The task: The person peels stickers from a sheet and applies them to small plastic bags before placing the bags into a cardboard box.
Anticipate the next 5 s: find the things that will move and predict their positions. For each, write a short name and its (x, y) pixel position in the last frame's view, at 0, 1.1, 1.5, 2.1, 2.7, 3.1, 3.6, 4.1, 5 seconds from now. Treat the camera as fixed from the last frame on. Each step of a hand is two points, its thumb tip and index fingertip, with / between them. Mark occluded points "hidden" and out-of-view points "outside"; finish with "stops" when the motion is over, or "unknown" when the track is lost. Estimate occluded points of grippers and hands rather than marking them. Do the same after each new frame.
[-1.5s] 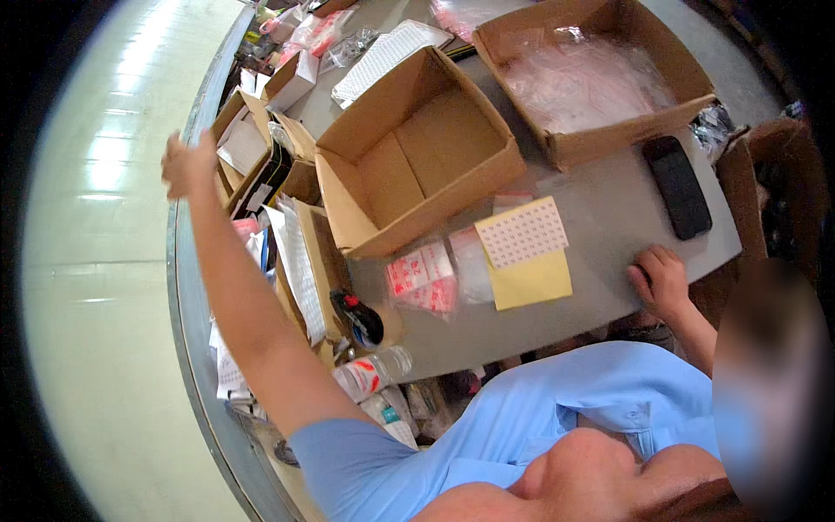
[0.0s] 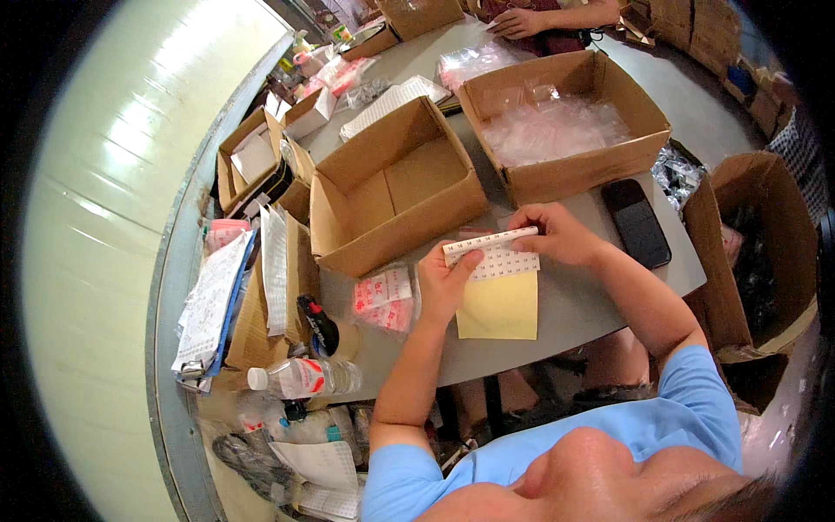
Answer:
sticker sheet with yellow backing: (496, 281) (499, 300) (501, 330) (525, 370) (537, 366) (539, 365) (539, 367) (549, 343) (542, 365)
small clear zip bag: hidden (510, 233) (510, 233) (514, 247) (518, 260) (527, 246) (542, 239) (540, 235) (547, 264)
left hand: (480, 255)/(472, 249) (486, 257)/(481, 257) (511, 289)/(505, 283) (554, 348)/(558, 321) (563, 341)/(563, 323) (561, 345)/(564, 329) (559, 344)/(564, 328) (554, 305)/(551, 292) (554, 310)/(541, 307)
right hand: (516, 248)/(512, 235) (528, 254)/(527, 244) (539, 234)/(536, 224) (522, 251)/(514, 238) (539, 262)/(523, 236) (555, 254)/(532, 229) (570, 237)/(561, 218) (563, 259)/(561, 243) (572, 265)/(571, 256)

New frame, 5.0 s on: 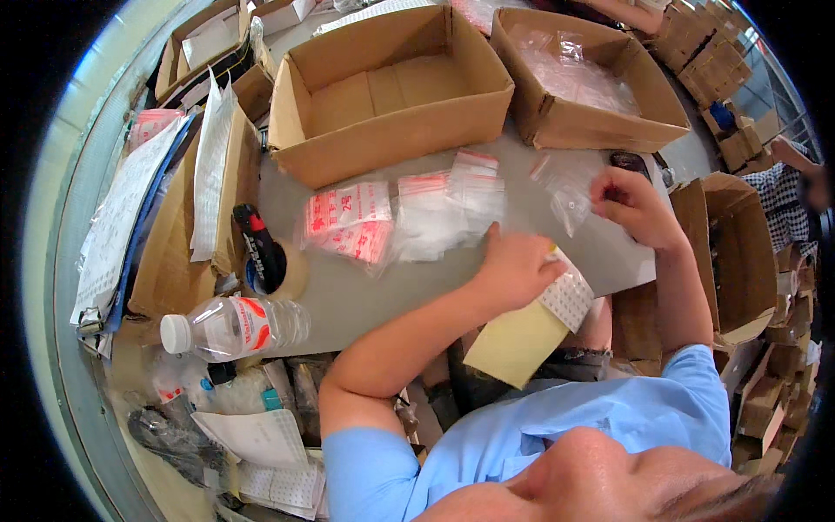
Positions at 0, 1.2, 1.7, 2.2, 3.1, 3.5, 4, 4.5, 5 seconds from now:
sticker sheet with yellow backing: (530, 320) (538, 323) (538, 320) (538, 320) (539, 321) stops
small clear zip bag: (564, 185) (564, 185) (564, 185) (570, 182) (591, 170) (591, 170) (567, 189) (556, 186) (545, 197)
small clear zip bag: (478, 180) (515, 198) (533, 196) (533, 194) (510, 207) (516, 208) (536, 197) (538, 201) (534, 206)
left hand: (560, 260)/(540, 255) (570, 278)/(558, 267) (570, 283)/(556, 271) (567, 289)/(552, 278) (565, 286)/(553, 276) stops
right hand: (593, 217)/(594, 207) (530, 186)/(517, 142) (562, 203)/(559, 148) (577, 182)/(586, 147) (528, 212)/(529, 202) (509, 184)/(502, 169) (581, 215)/(577, 173) (568, 190)/(559, 169) (549, 230)/(533, 200)

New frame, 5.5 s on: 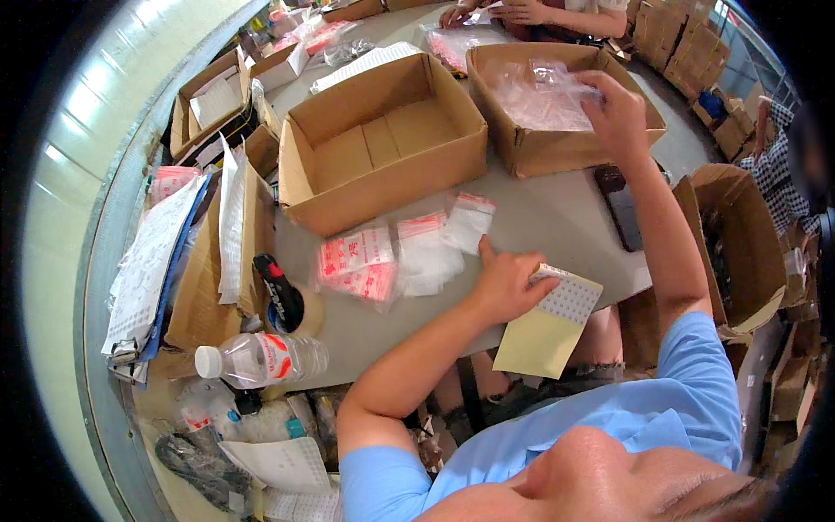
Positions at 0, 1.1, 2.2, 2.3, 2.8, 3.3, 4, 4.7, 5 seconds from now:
small clear zip bag: (467, 222) (468, 224) (468, 231) (468, 225) (470, 224) (497, 232) (506, 235) stops
small clear zip bag: hidden hidden hidden hidden (447, 210) (455, 217) (455, 217) (478, 221) (477, 222)
right hand: (578, 102)/(574, 81) (480, 225)/(476, 215) (477, 228)/(453, 195) (474, 225)/(453, 192) (485, 218)/(466, 188) (476, 218)/(471, 207) (469, 216)/(468, 208) (494, 213)/(489, 194) (490, 213)/(484, 197)

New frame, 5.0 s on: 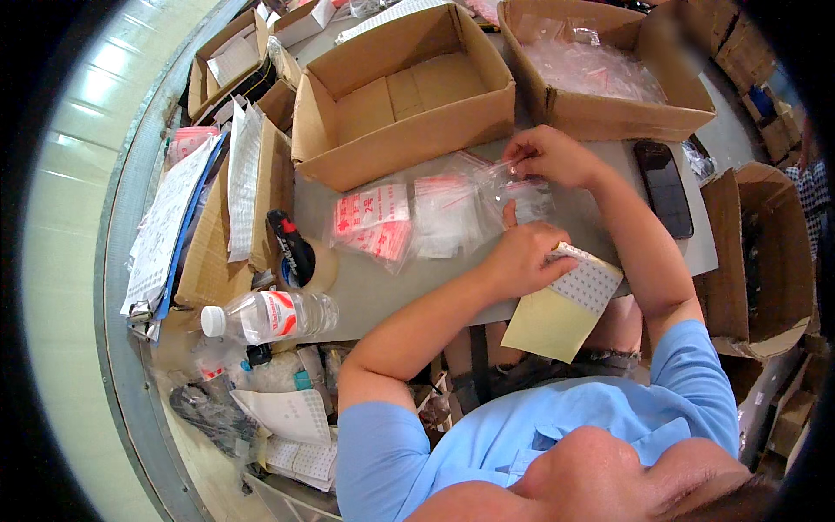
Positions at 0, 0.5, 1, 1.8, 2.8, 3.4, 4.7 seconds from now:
sticker sheet with yellow backing: (561, 307) (558, 307) (567, 304) (559, 286) (553, 299) (553, 311) (555, 315)
small clear zip bag: (532, 201) (537, 196) (522, 191) (559, 188) (559, 188) (554, 198) (568, 205)
left hand: (571, 264)/(560, 253) (568, 263)/(558, 254) (572, 277)/(565, 263) (562, 241)/(553, 235) (564, 246)/(558, 236) (573, 271)/(565, 262) (580, 273)/(576, 263)
right hand: (513, 178)/(508, 161) (541, 180)/(524, 156) (536, 174)/(526, 161) (588, 224)/(576, 214) (575, 246)/(574, 234) (570, 192)/(557, 178) (534, 189)/(538, 173)

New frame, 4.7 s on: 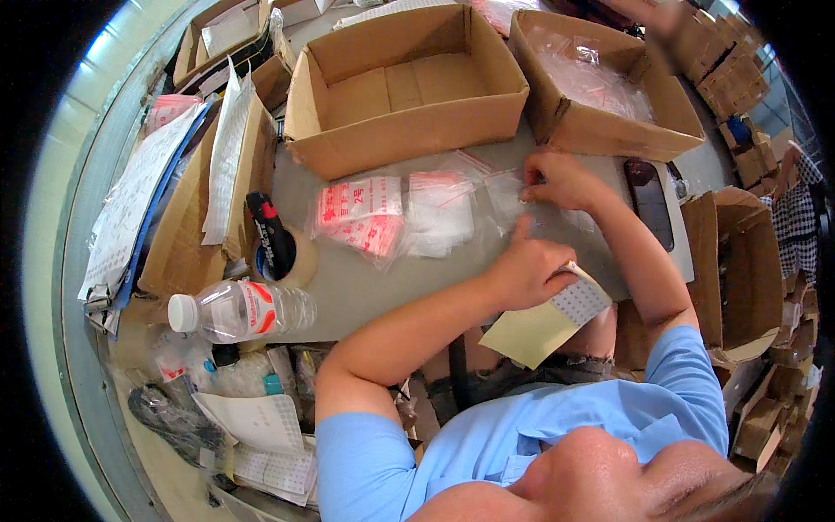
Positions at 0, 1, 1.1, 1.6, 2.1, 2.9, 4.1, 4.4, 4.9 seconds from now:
sticker sheet with yellow backing: (545, 320) (550, 304) (550, 301) (546, 315) (546, 317) (541, 325) (542, 326) (542, 326) (563, 291)
small clear zip bag: (568, 213) (567, 199) (567, 199) (567, 199) (556, 201) (581, 152) hidden hidden hidden
small clear zip bag: (506, 198) (506, 198) (506, 198) (508, 190) (549, 170) (577, 146) hidden hidden hidden
small clear zip bag: (493, 232) (493, 232) (493, 232) (493, 232) (493, 232) (493, 232) (496, 233) (511, 205) (516, 199)
left hand: (573, 279)/(568, 269) (566, 259)/(554, 248) (566, 258)/(552, 246) (570, 277)/(562, 265) (573, 281)/(566, 269) (571, 300)/(567, 286) (571, 292)/(568, 283) (572, 300)/(571, 291) (571, 261)/(562, 256)
right hand: (528, 195)/(532, 180) (569, 255)/(575, 238) (568, 253)/(576, 238) (528, 196)/(531, 180) (552, 174)/(556, 162) (615, 139)/(609, 124) (478, 200)/(479, 185) (520, 205)/(512, 163) (580, 234)/(578, 200)

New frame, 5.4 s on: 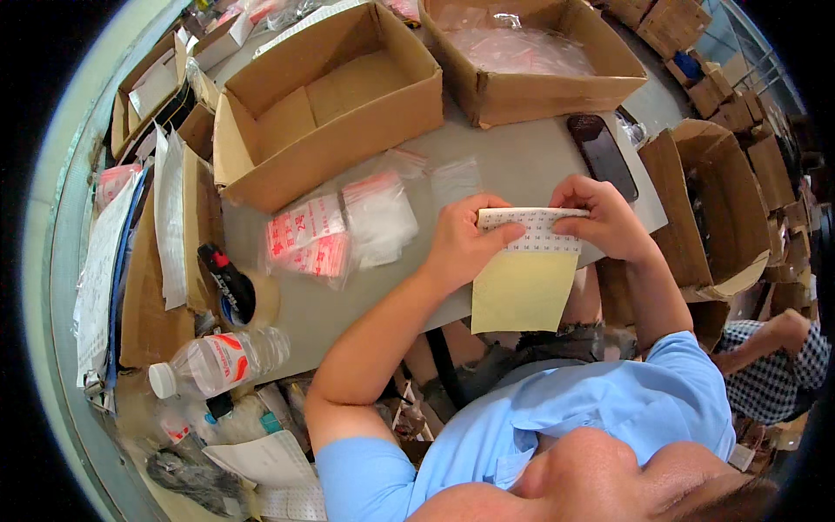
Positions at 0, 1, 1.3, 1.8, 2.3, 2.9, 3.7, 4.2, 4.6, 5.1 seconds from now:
sticker sheet with yellow backing: (524, 265) (515, 302) (514, 302) (514, 305) (517, 306) (520, 291) (512, 261) (506, 299) (505, 303) (512, 293)
small clear zip bag: (457, 183) (452, 195) (459, 188) (460, 199) (466, 197) (466, 197) (466, 197) (466, 197) (509, 179) (514, 177)
small clear zip bag: hidden hidden hidden (410, 167) (409, 170) (453, 167) (458, 176) (458, 176) (466, 180) (475, 179)
left hand: (519, 223)/(513, 222) (536, 265)/(528, 254) (534, 259)/(527, 251) (537, 261)/(530, 252) (538, 263)/(533, 251) (538, 255)/(530, 244) (511, 211)/(503, 214) (535, 250)/(521, 241) (537, 260)/(525, 247) (540, 252)/(526, 239)
right hand: (558, 227)/(556, 210) (479, 187)/(472, 176) (482, 167)/(478, 156) (459, 187)/(461, 174) (421, 165)/(427, 150) (468, 162)/(453, 135) (549, 205)/(548, 193) (506, 169)/(502, 159) (491, 161)/(493, 147) (510, 158)/(514, 144)

